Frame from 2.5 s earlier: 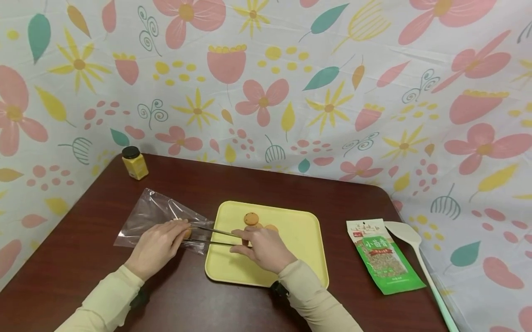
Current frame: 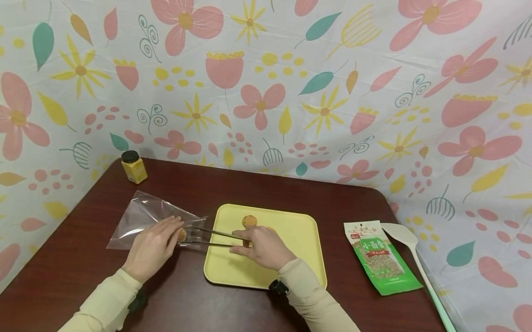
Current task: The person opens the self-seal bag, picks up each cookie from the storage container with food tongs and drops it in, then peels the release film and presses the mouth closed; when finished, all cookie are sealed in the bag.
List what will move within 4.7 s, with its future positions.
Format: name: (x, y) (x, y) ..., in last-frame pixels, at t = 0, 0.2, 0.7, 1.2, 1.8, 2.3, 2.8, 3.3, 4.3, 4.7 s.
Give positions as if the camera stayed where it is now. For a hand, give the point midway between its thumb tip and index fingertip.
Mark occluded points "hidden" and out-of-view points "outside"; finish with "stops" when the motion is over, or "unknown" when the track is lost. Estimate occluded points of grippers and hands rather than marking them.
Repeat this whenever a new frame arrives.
metal food tongs: (219, 238) (223, 239) (239, 237) (264, 237) (282, 240) (288, 241) (289, 242) (290, 245) (286, 250) (286, 251)
right hand: (239, 243) (243, 244) (260, 242) (285, 245) (304, 249) (309, 251) (310, 252) (311, 255) (307, 259) (307, 259)

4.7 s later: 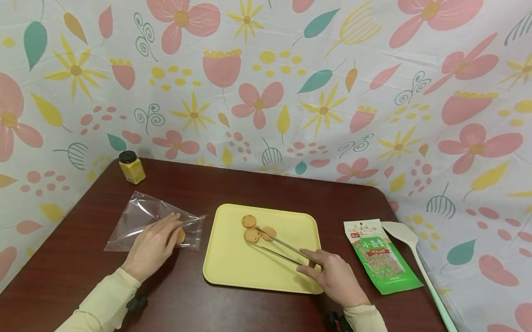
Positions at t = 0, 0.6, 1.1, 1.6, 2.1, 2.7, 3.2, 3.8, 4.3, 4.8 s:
metal food tongs: (285, 251) (284, 246) (276, 241) (271, 239) (253, 239) (233, 239) (224, 238) (224, 238) (229, 239) (221, 238)
round chocolate chip cookie: (252, 235) (250, 232) (242, 227) (236, 224) (220, 226) (197, 228) (191, 231) (191, 230) (191, 230) (186, 232)
right hand: (307, 259) (306, 256) (299, 251) (294, 249) (277, 248) (252, 245) (242, 243) (241, 241) (249, 243) (241, 244)

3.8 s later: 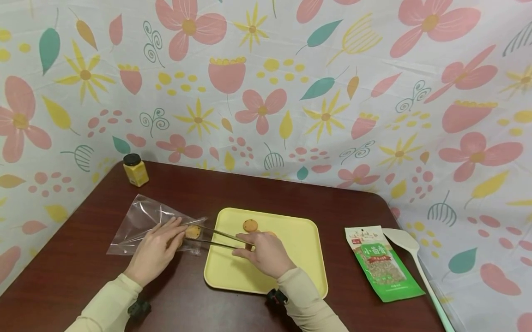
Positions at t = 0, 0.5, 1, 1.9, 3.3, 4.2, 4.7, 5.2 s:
metal food tongs: (225, 241) (230, 243) (223, 241) (226, 243) (306, 251) (302, 251) (303, 250) (306, 254)
right hand: (242, 245) (250, 247) (242, 247) (248, 249) (324, 259) stops

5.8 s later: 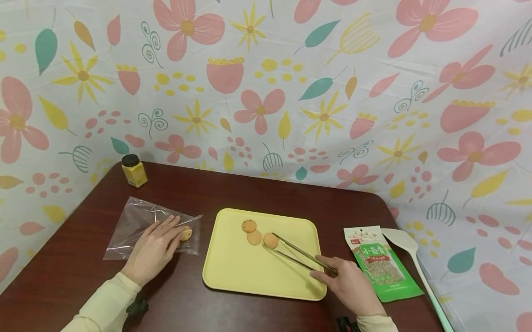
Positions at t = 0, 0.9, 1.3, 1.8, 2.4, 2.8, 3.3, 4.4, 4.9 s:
metal food tongs: (302, 256) (300, 254) (301, 255) (302, 251) (288, 240) (268, 240) (244, 239) (219, 240) (211, 237)
round golden cookie: (270, 241) (270, 240) (270, 240) (270, 234) (255, 224) (235, 226) (211, 230) (185, 234) hidden
right hand: (320, 265) (318, 263) (319, 264) (321, 260) (307, 251) (288, 248) (264, 247) (238, 245) (232, 241)

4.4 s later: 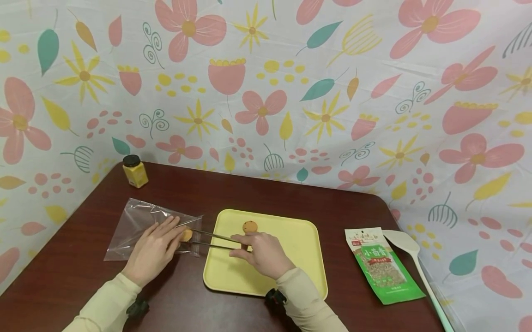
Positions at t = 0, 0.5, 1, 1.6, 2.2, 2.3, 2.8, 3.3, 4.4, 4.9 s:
metal food tongs: (220, 241) (212, 238) (207, 236) (203, 237) (222, 242) (226, 243) (257, 238) (285, 240) (281, 241) (281, 242)
right hand: (238, 246) (233, 242) (227, 239) (222, 241) (241, 246) (246, 247) (280, 247) (306, 250) (301, 248) (300, 248)

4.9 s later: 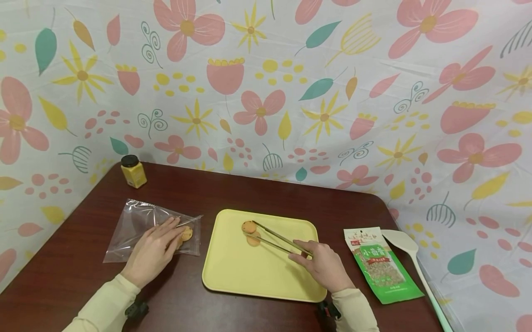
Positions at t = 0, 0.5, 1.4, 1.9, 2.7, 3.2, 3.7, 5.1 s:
metal food tongs: (280, 242) (280, 241) (270, 238) (251, 237) (228, 241) (220, 238) (211, 236) (204, 236)
round chocolate chip cookie: (249, 227) (249, 227) (239, 223) (219, 225) (192, 233) (186, 232) hidden hidden
right hand: (299, 248) (300, 248) (291, 245) (273, 246) (248, 247) (240, 243) (231, 240) (223, 238)

